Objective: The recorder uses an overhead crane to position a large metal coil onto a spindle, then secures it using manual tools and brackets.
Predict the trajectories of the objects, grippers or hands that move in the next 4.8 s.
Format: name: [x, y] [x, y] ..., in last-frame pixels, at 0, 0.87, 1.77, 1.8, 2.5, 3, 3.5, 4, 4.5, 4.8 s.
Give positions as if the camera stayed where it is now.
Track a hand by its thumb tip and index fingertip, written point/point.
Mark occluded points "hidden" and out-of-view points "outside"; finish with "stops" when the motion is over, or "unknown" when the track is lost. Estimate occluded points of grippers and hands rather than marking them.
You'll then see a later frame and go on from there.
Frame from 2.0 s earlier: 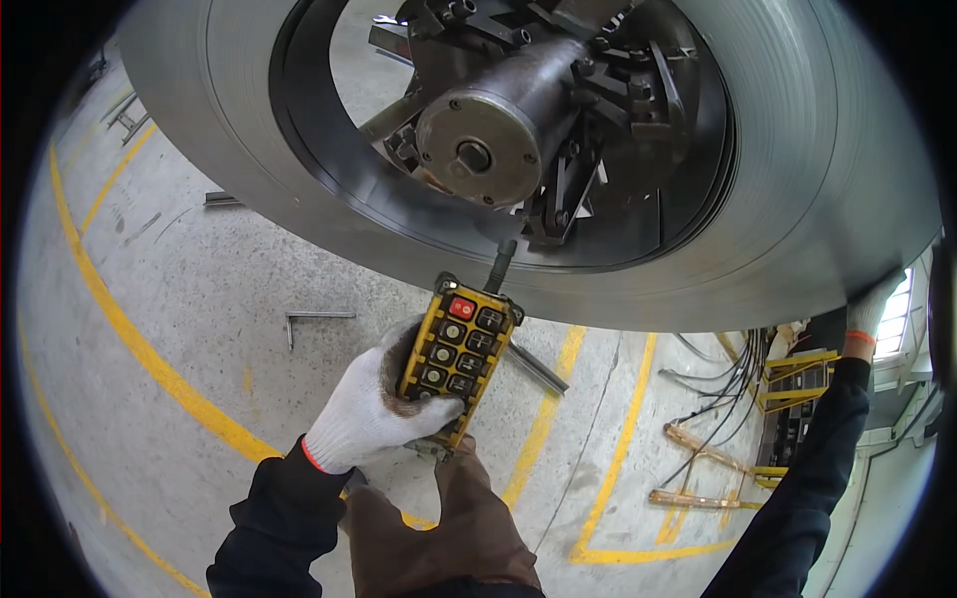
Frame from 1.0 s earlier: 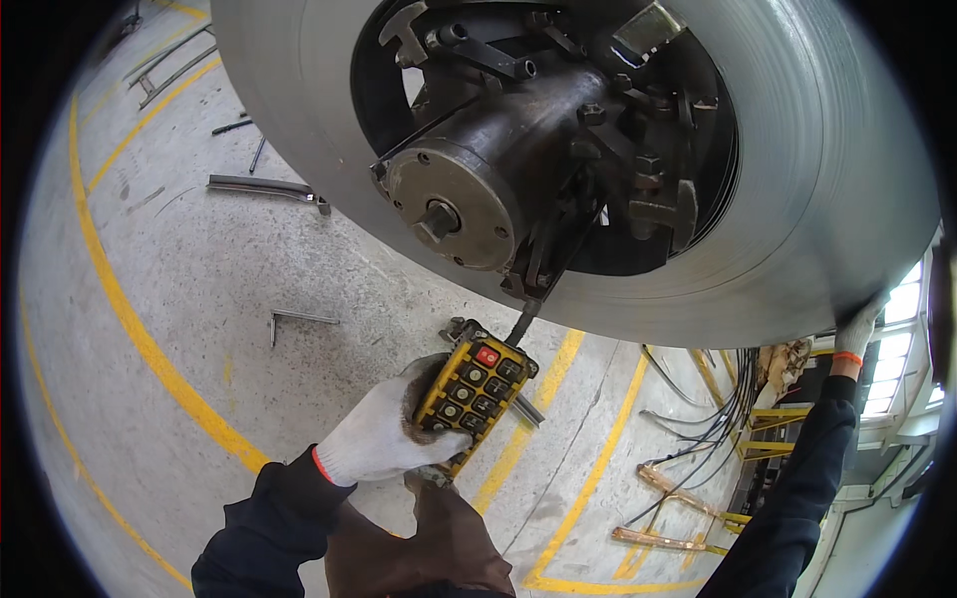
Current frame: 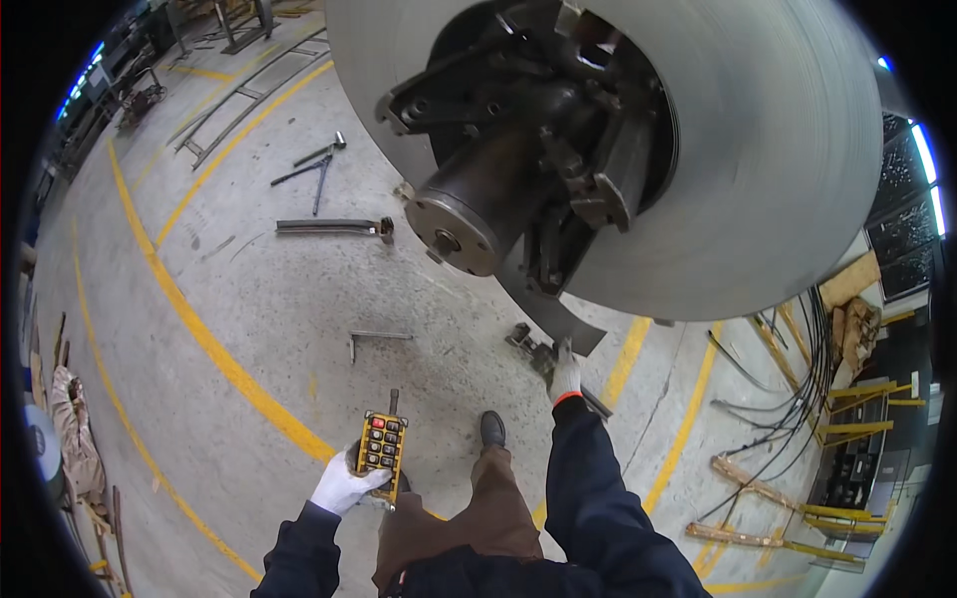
yellow crane remote control: [381, 453] [402, 436] [444, 421] [444, 420] [434, 421] [423, 413] [431, 421] [408, 397] [374, 352] [367, 350]
large steel coil: [598, 127] [598, 141] [613, 152] [613, 150] [604, 154] [604, 144] [607, 136] [606, 115] [597, 121] [598, 114]
left hand: [389, 473]/[383, 448] [411, 457]/[400, 433] [451, 439]/[444, 419] [451, 439]/[445, 418] [443, 440]/[438, 423] [430, 434]/[422, 413] [441, 436]/[434, 418] [414, 414]/[411, 395] [372, 361]/[373, 353] [364, 358]/[367, 349]
right hand: [570, 337]/[556, 338] [597, 316]/[599, 318] [612, 228]/[624, 238] [613, 227]/[624, 238] [634, 203]/[639, 227] [635, 214]/[634, 236] [643, 217]/[643, 239] [743, 101]/[761, 84] [717, 65]/[748, 55] [715, 62]/[745, 55]

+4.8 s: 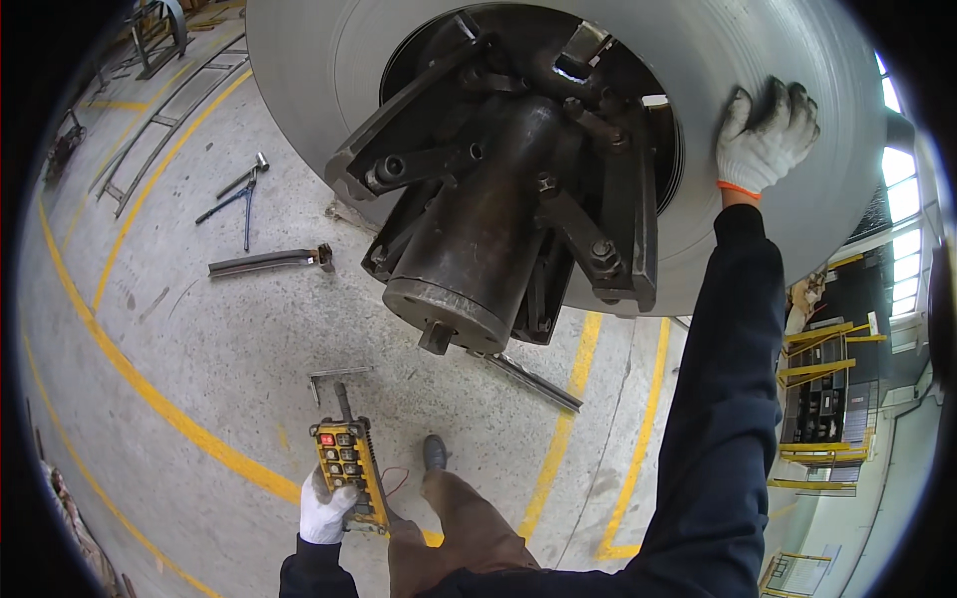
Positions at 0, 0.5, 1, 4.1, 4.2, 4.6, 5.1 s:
yellow crane remote control: [348, 471] [323, 452] [311, 443] [295, 384] stops
large steel coil: [565, 127] [552, 133] [551, 107] hidden [550, 112] [559, 99] [570, 78]
left hand: [352, 490]/[345, 461] [318, 465]/[324, 439] [303, 447]/[311, 420] [290, 349]/[298, 340] [291, 348]/[300, 340] [298, 347]/[309, 338] [296, 340]/[305, 338]
right hand: [739, 82]/[776, 77] [745, 91]/[784, 86] [753, 60]/[779, 52] unknown

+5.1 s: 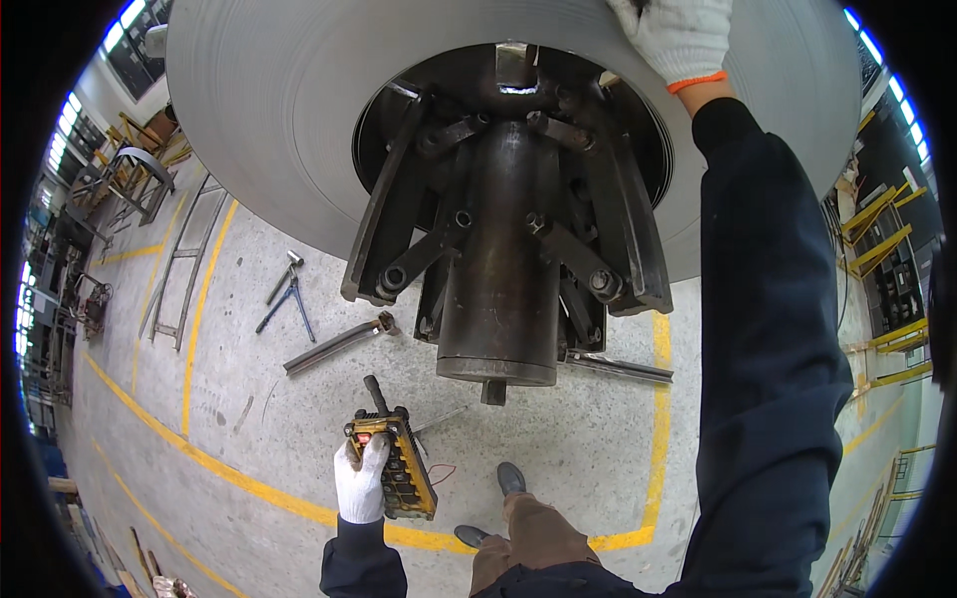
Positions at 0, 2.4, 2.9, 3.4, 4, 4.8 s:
yellow crane remote control: [392, 465] [392, 455] [374, 455] [378, 483] [400, 488] [404, 486]
large steel coil: [513, 117] hidden [547, 157] [514, 166] [515, 144] [521, 137]
left hand: [380, 437]/[387, 430] [388, 438]/[386, 425] [375, 464]/[355, 423] [391, 491]/[377, 461] [417, 503]/[400, 477] [418, 506]/[401, 473]

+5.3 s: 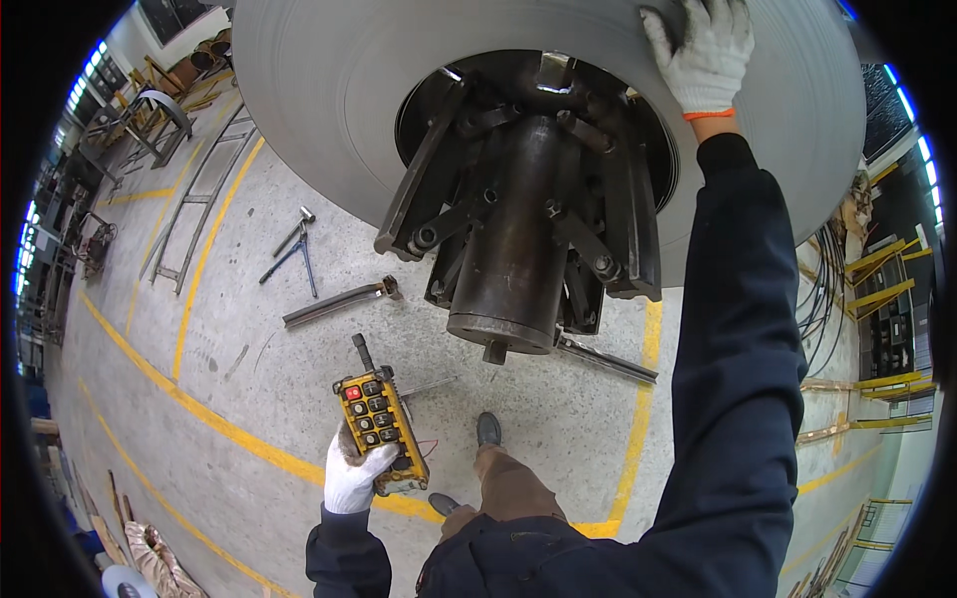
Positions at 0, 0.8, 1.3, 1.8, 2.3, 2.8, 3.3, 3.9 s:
yellow crane remote control: [380, 428] [382, 414] [382, 396] [391, 372] [373, 378] [396, 379] [473, 426] [508, 440]
left hand: [393, 448]/[378, 414] [393, 436]/[381, 398] [387, 429]/[386, 376] [367, 363]/[377, 339] [378, 359]/[389, 350] [412, 356]/[420, 347] [489, 407]/[486, 409] [464, 436]/[464, 444]
right hand: [647, 13]/outside [671, 46]/[689, 29] [691, 248]/[691, 234] [535, 491]/[541, 493] [537, 465]/[540, 467] [559, 462]/[561, 466] [487, 472]/[472, 462] [521, 452]/[519, 453]

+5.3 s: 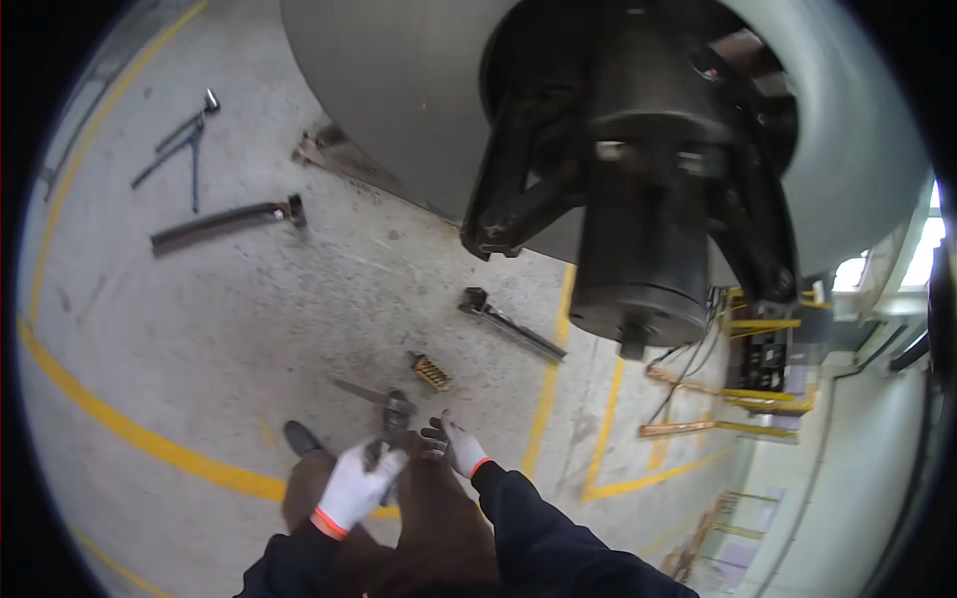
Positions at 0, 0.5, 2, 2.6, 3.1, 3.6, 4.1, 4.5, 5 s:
L-shaped metal crank handle: [374, 398] [471, 374] [640, 304] [656, 326] [479, 339] [499, 348] [523, 352] [456, 349] [529, 352]
left hand: [402, 454]/[396, 462] [540, 548]/[499, 564] [702, 368]/[672, 371] [727, 385]/[702, 381] [529, 383]/[513, 369] [542, 391]/[529, 393] [558, 398]/[544, 392] [495, 397]/[482, 392] [565, 389]/[554, 386]
right hand: [448, 417]/[430, 421] [593, 370]/[563, 359] [726, 270]/[726, 265] [741, 204]/[742, 217] [738, 197]/[739, 213] [738, 202]/[740, 213] [736, 205]/[736, 215] [735, 193]/[735, 209] [735, 190]/[733, 208]

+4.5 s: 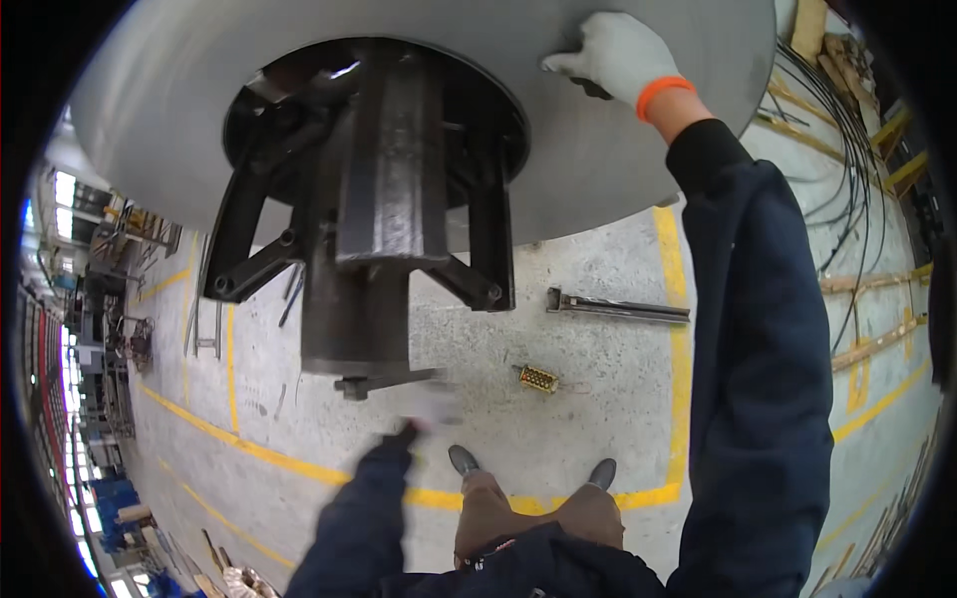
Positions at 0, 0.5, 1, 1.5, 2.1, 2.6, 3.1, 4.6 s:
L-shaped metal crank handle: [401, 380] [462, 372] [472, 379] [474, 376] [338, 380] [466, 385] [502, 400] [365, 381]
left hand: [428, 413]/[427, 409] [480, 403]/[477, 400] [521, 429]/[512, 412] [544, 424]/[543, 418] [350, 445]/[353, 445] [581, 409]/[563, 431] [622, 436]/[601, 451] [326, 397]/[333, 403]
right hand: [548, 65]/[596, 73] [567, 55]/[607, 70] [587, 41]/[628, 63] [585, 48]/[630, 62] [639, 49]/[677, 72] [593, 46]/[630, 61] [621, 50]/[649, 69] [314, 388]/[331, 392]

